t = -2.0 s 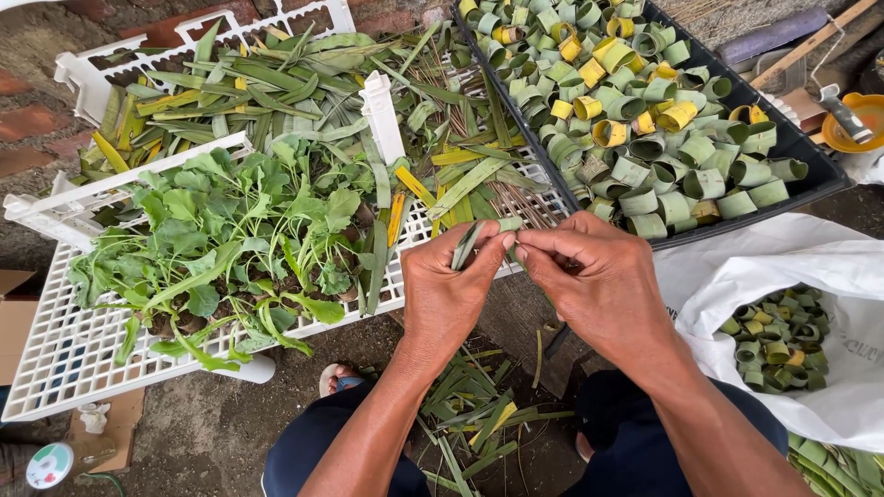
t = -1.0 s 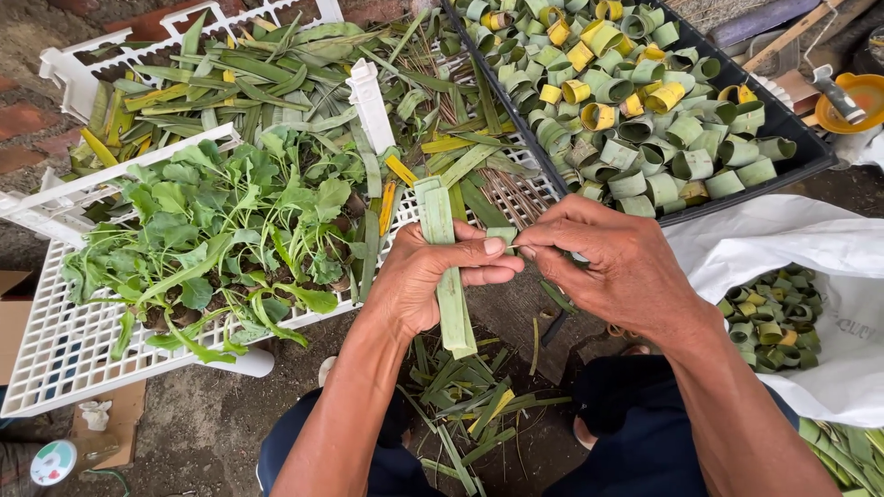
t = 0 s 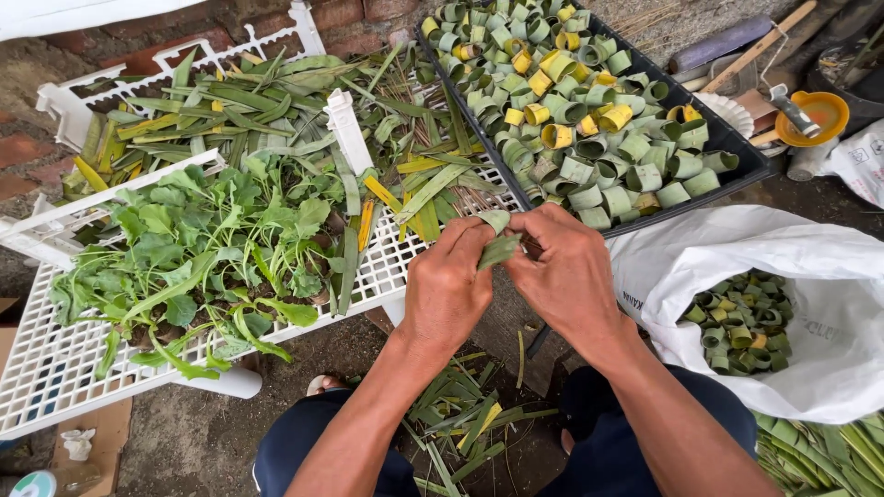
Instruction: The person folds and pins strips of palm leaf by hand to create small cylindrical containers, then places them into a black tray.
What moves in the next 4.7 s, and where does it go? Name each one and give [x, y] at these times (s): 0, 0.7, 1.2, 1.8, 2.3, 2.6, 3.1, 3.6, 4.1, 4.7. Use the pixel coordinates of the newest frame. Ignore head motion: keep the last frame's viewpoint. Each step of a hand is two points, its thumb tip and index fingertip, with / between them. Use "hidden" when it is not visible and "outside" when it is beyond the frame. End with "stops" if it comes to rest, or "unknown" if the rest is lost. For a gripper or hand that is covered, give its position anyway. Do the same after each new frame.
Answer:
rolled green palm leaf ring: [493, 221] [505, 199] [610, 117] hidden hidden hidden hidden hidden hidden hidden
bunch of flat palm leaf strips: [497, 250] [460, 221] [436, 217] [413, 240] [382, 194] [391, 214] [456, 246] [448, 223] [432, 224] [442, 223]
green palm leaf strip: hidden hidden hidden hidden [416, 204] [430, 238] [482, 272] [504, 232] [491, 243] [490, 252]
thin brown pinning stick: hidden [529, 293] hidden hidden hidden hidden hidden [511, 278] [518, 283] [515, 284]
left hand: [490, 243]/[493, 232] [502, 218]/[508, 207] [465, 195]/[478, 188] [419, 214]/[432, 204] [414, 191]/[422, 187] [429, 221]/[433, 222] [489, 271]/[494, 280] [474, 232]/[493, 252] [471, 248]/[465, 203] [466, 232]/[487, 235]
right hand: [515, 236]/[501, 229] [566, 200]/[553, 206] [624, 128]/[621, 121] [535, 157]/[532, 141] [420, 332]/[409, 307] [483, 264]/[483, 264] [513, 203]/[494, 206] [515, 225]/[507, 219] [503, 246]/[510, 210] [499, 250]/[498, 239]

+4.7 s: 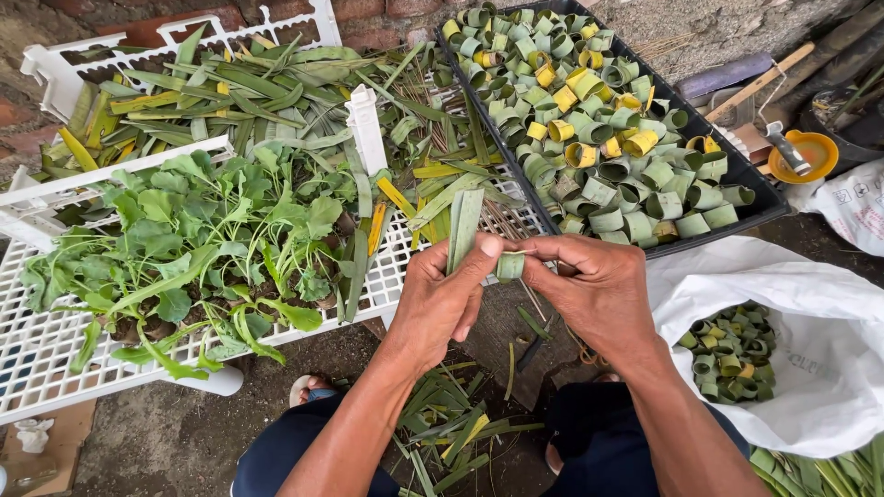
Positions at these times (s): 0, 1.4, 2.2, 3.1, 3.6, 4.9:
bunch of flat palm leaf strips: [463, 232] [441, 225] [473, 249] [435, 229] [486, 248] [628, 307]
green palm leaf strip: [510, 265] [494, 245] [498, 246] [489, 246] [537, 270] [587, 276]
left hand: [489, 244]/[507, 247] [498, 255]/[485, 233] [486, 251]/[493, 248] [481, 261]/[483, 244] [521, 283]/[532, 272] [575, 289]/[591, 283]
right hand: [518, 263]/[518, 252] [516, 261]/[512, 235] [519, 264]/[509, 241] [513, 260]/[503, 253] [564, 269]/[543, 261] [603, 294]/[595, 282]

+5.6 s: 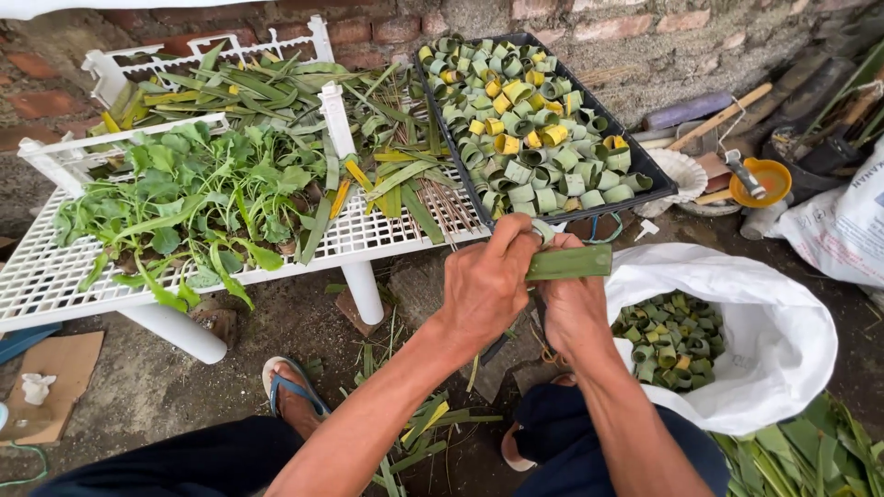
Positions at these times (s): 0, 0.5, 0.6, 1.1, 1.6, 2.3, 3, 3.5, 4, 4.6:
bunch of flat palm leaf strips: [566, 262] [534, 76] [533, 27] [461, 52] [406, 205] [406, 182] [404, 203] [424, 202] [400, 191] [410, 195]
green palm leaf strip: hidden hidden hidden hidden hidden hidden hidden [426, 229] [430, 220] [453, 198]
thin brown pinning stick: hidden hidden hidden [593, 215] [508, 203] [447, 183] hidden hidden hidden [456, 263]
left hand: [526, 242]/[535, 239] [530, 94]/[522, 104] [526, 53]/[520, 70] [475, 65]/[480, 69] [418, 212]/[437, 205] [440, 200]/[440, 206] [412, 197]/[431, 187] [444, 223]/[457, 223] [420, 208]/[433, 219] [433, 212]/[442, 218]
right hand: [542, 250]/[538, 249] [656, 193]/[654, 193] [642, 198]/[640, 194] [609, 193]/[606, 187] [526, 187]/[527, 188] [477, 177]/[463, 156] [491, 178]/[473, 174] [451, 185]/[457, 159] [474, 177]/[486, 170] [464, 181]/[461, 165]

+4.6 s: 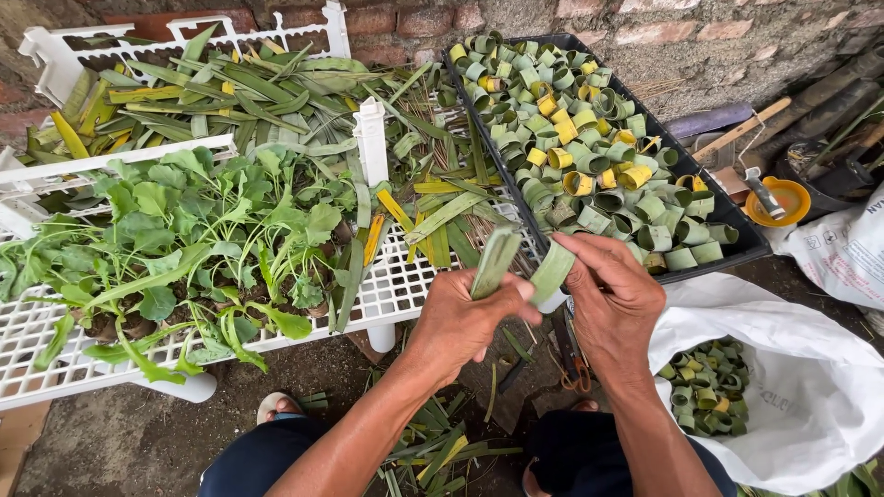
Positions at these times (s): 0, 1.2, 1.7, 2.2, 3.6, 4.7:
bunch of flat palm leaf strips: [493, 262] [479, 254] [474, 262] [449, 246] [424, 233] [423, 214]
green palm leaf strip: [551, 273] [517, 281] [506, 282] [493, 265] [473, 236] [479, 241]
thin brown pinning stick: [557, 356] [531, 323] [524, 322] [520, 305] [512, 286] [510, 288]
left hand: [527, 289]/[530, 291] [516, 293]/[500, 274] [497, 294]/[497, 290] [480, 269]/[479, 261] [464, 251]/[466, 241] [467, 244]/[469, 247]
right hand: [565, 253]/[565, 235] [523, 272]/[523, 255] [520, 278]/[513, 264] [520, 290]/[511, 261] [496, 257]/[489, 237] [500, 259]/[489, 240]

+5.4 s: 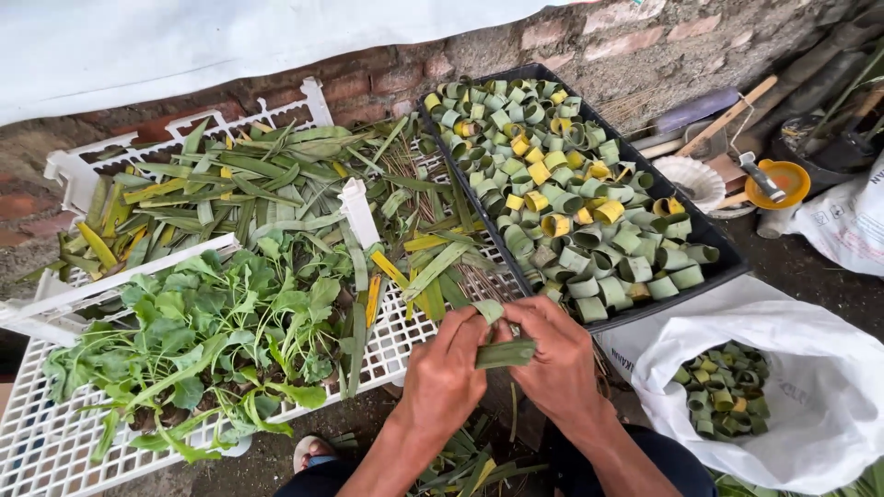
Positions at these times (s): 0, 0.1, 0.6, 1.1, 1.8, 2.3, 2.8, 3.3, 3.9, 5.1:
bunch of flat palm leaf strips: [504, 355] [487, 336] [446, 329] [528, 344] [486, 104] [488, 305] [477, 365] [492, 396] [447, 372] [450, 369]
green palm leaf strip: [488, 311] [485, 305] [492, 319] [561, 316] hidden hidden hidden hidden hidden hidden
dark green palm leaf strip: hidden hidden hidden hidden hidden hidden [501, 377] [520, 416] [510, 360] [501, 371]
thin brown pinning stick: hidden hidden hidden hidden hidden hidden [547, 356] [521, 340] hidden hidden
left hand: [486, 330]/[480, 321] [473, 329]/[483, 327] [484, 329]/[484, 331] [550, 333]/[557, 332] [505, 111]/[506, 105] [503, 301]/[513, 281] [507, 355]/[514, 362] [524, 377]/[536, 395] [474, 358]/[488, 352] [487, 367]/[493, 356]
right hand: [498, 330]/[498, 308] [503, 325]/[499, 301] [519, 334]/[500, 324] [638, 297]/[629, 294] [694, 318]/[689, 311] [644, 319]/[632, 313] [550, 358]/[550, 337] [554, 356]/[532, 338] [512, 358]/[509, 335] [503, 367]/[503, 358]

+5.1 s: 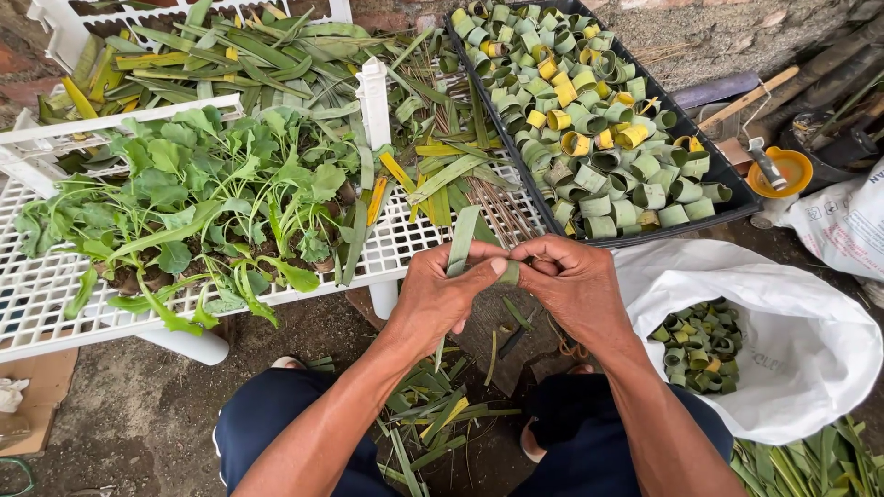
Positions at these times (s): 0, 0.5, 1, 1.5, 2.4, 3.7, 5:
bunch of flat palm leaf strips: [456, 265] [463, 248] [444, 262] [435, 256] [465, 241] [448, 276] [526, 248]
dark green palm leaf strip: [507, 272] [506, 267] [501, 263] [488, 244] [500, 242] [503, 261] [559, 256]
left hand: [494, 265]/[500, 258] [500, 273]/[495, 272] [493, 265]/[486, 259] [484, 251]/[475, 239] [487, 256]/[490, 244] [496, 263]/[497, 263] [546, 266]/[552, 262]
right hand: [509, 267]/[511, 260] [513, 264]/[513, 254] [523, 257]/[508, 252] [524, 252]/[511, 245] [508, 255]/[505, 242] [521, 261]/[506, 257] [573, 276]/[572, 273]

